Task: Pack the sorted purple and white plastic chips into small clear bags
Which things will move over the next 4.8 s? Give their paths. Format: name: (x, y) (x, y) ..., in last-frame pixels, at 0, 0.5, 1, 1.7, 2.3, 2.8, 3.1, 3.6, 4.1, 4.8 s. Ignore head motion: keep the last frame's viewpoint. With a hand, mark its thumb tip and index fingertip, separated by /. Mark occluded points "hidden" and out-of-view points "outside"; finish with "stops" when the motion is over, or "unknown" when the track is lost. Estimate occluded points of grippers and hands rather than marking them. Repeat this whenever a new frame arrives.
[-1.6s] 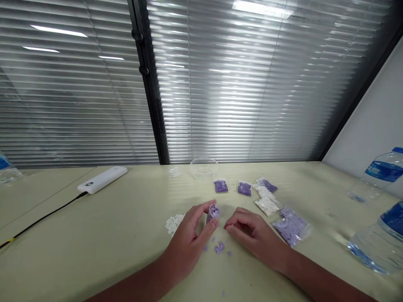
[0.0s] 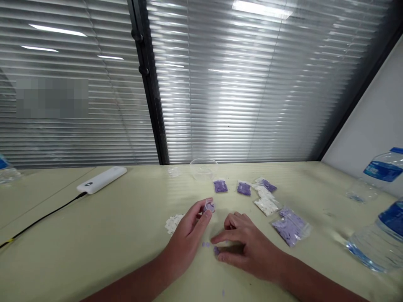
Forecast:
small clear bag of light purple chips: (208, 209) (209, 210) (220, 232) (204, 220) (206, 225) (209, 227) (218, 230) (205, 217) (206, 218) (225, 235)
small bunch of light purple chips: (217, 251) (223, 239) (229, 227) hidden hidden hidden hidden hidden hidden hidden
light purple chip: (232, 256) (232, 256) (232, 256) (232, 256) (232, 256) (232, 256) (232, 256) (232, 256) (231, 256) (229, 228)
left hand: (210, 207)/(214, 202) (212, 209)/(214, 202) (229, 240)/(231, 221) (201, 204)/(213, 203) (201, 206)/(218, 210) (209, 210)/(222, 213) (217, 220)/(227, 235) (199, 205)/(214, 211) (202, 206)/(214, 207) (223, 237)/(232, 236)
right hand: (220, 259)/(213, 247) (229, 261)/(230, 264) (231, 226)/(229, 230) (249, 223)/(252, 228) (249, 229)/(249, 232) (253, 235)/(251, 237) (237, 218)/(242, 227) (233, 238)/(232, 234) (234, 257)/(236, 256) (232, 227)/(234, 236)

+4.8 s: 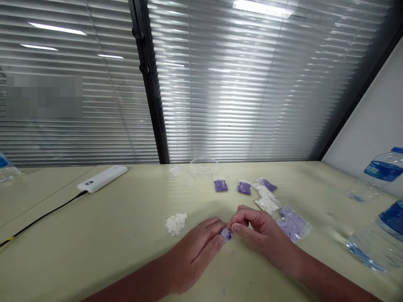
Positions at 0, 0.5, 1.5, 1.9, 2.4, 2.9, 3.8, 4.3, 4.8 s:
small clear bag of light purple chips: (225, 234) (201, 212) (204, 211) (205, 210) (205, 210) (206, 211) (222, 228) (214, 216) (220, 221)
pair of light purple chips: (206, 244) (206, 244) (211, 242) (208, 250) (212, 262) (218, 267) (226, 225) hidden hidden
left hand: (224, 236)/(233, 235) (196, 200)/(208, 201) unknown
right hand: (233, 225)/(235, 235) (221, 259)/(207, 243) (222, 239)/(220, 237) (217, 255)/(210, 252) (216, 265)/(216, 264) (223, 270)/(223, 266) (230, 223)/(227, 230) (237, 257)/(237, 250) (233, 227)/(237, 234)

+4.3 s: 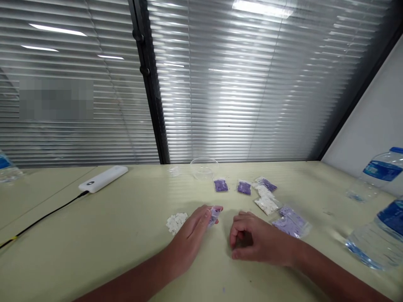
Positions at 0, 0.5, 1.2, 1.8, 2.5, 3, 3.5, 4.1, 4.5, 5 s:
small clear bag of light purple chips: (214, 216) (220, 220) (218, 219) (217, 218) (218, 218) (218, 219) (215, 218) (222, 222) (217, 217) (215, 217)
left hand: (211, 209)/(219, 208) (217, 215)/(229, 219) (215, 214)/(226, 212) (214, 213)/(225, 213) (214, 213)/(225, 211) (214, 213)/(226, 213) (212, 209)/(224, 212) (218, 216)/(228, 226) (212, 210)/(222, 208) (212, 210)/(220, 208)
right hand: (236, 255)/(236, 249) (232, 226)/(237, 233) (237, 254)/(240, 258) (239, 247)/(239, 246) (232, 262)/(236, 252) (240, 253)/(233, 256) unknown

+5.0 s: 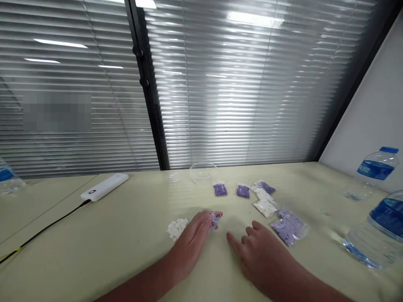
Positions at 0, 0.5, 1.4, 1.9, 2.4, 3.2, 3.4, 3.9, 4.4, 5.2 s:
small clear bag of light purple chips: (215, 221) (218, 221) (220, 229) (215, 248) (218, 227) (217, 231) (218, 232) (216, 236) (216, 235) (215, 232)
left hand: (211, 214)/(219, 212) (214, 218)/(220, 232) (217, 222)/(225, 230) (217, 219)/(224, 252) (226, 231)/(226, 241) (227, 233)/(228, 238) (225, 232)/(225, 245) (227, 236)/(222, 248) (227, 236)/(221, 246) (227, 235)/(220, 243)
right hand: (246, 252)/(229, 236) (238, 224)/(223, 216) (237, 233)/(222, 227) (227, 247)/(222, 245) (231, 227)/(229, 221) (232, 233)/(224, 224) (232, 232)/(226, 227) (233, 233)/(228, 229) (233, 239)/(224, 236) (237, 237)/(231, 239)

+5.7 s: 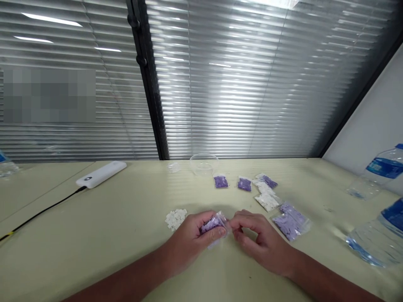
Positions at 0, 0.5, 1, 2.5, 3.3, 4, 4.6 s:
small clear bag of light purple chips: (215, 226) (218, 228) (219, 230) (215, 226) (219, 231) (223, 258) (224, 266)
left hand: (228, 227)/(222, 235) (229, 229)/(222, 237) (230, 229)/(224, 238) (229, 227)/(220, 234) (226, 224)/(221, 233) (227, 233)/(218, 244) (228, 242)/(220, 249)
right hand: (239, 233)/(228, 236) (239, 229)/(230, 226) (236, 229)/(224, 220) (238, 236)/(231, 238) (230, 228)/(238, 239) (232, 242)/(243, 250) (229, 244)/(238, 250)

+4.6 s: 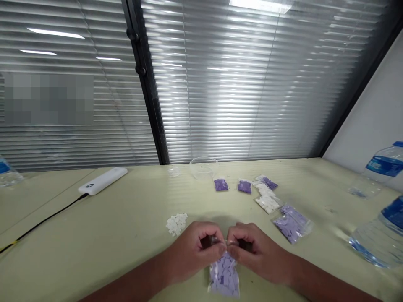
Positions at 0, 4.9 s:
small clear bag of light purple chips: (224, 270) (225, 238)
left hand: (228, 246)/(221, 253) (227, 233)/(222, 241)
right hand: (230, 248)/(238, 254) (228, 239)/(231, 249)

